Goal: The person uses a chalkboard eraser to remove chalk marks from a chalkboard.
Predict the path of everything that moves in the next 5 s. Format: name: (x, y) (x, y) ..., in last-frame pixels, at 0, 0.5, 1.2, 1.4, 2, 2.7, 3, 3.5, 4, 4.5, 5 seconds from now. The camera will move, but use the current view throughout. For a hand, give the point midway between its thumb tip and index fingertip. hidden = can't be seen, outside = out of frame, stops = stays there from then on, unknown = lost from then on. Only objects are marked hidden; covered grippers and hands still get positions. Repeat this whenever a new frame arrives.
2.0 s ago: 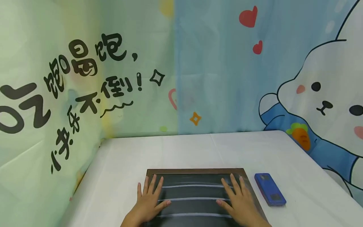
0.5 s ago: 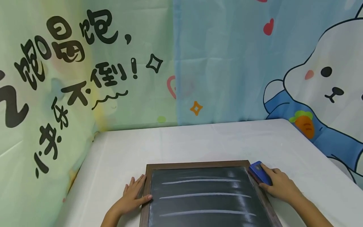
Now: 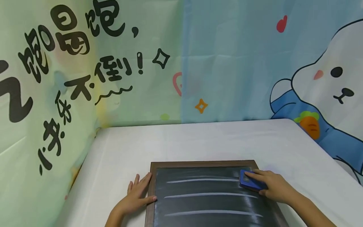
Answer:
blue chalkboard eraser: (253, 180) (215, 177) (169, 180) (170, 180) (231, 177) (231, 177) (195, 177) (169, 181) (233, 173) (240, 181) (244, 190)
right hand: (258, 179) (221, 174) (179, 178) (181, 177) (237, 175) (236, 175) (203, 175) (180, 178) (238, 171) (247, 179) (248, 188)

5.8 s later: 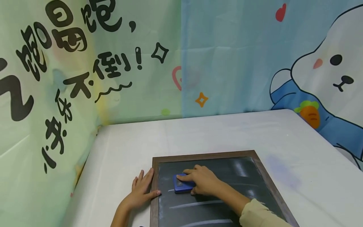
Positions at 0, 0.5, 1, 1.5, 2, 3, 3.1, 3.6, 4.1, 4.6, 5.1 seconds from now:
blue chalkboard eraser: (188, 183) (174, 184) (249, 183) (248, 183) (212, 182) (234, 182) (241, 183) (254, 201) (199, 203) (179, 206) (248, 201)
right hand: (195, 180) (185, 182) (251, 182) (251, 181) (218, 180) (240, 180) (247, 181) (258, 198) (206, 201) (189, 202) (254, 197)

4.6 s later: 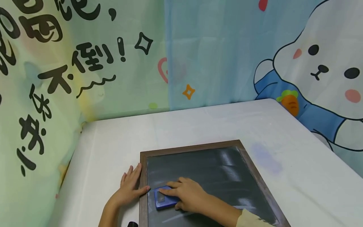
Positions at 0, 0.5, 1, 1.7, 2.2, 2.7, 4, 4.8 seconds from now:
blue chalkboard eraser: (170, 197) (235, 187) (225, 188) (163, 197) (234, 187) (244, 192) (164, 213) (247, 200)
right hand: (180, 192) (240, 183) (230, 184) (174, 194) (240, 185) (249, 190) (176, 209) (252, 197)

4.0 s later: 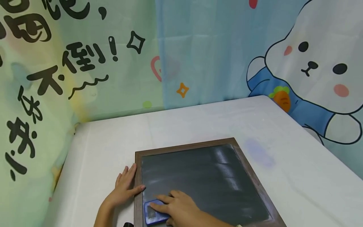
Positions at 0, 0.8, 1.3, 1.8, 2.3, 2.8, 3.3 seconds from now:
blue chalkboard eraser: (160, 211) (241, 195) (176, 206) (160, 210) (223, 200) (263, 192) (275, 150)
right hand: (172, 207) (246, 192) (186, 204) (170, 207) (230, 196) (270, 187) (279, 151)

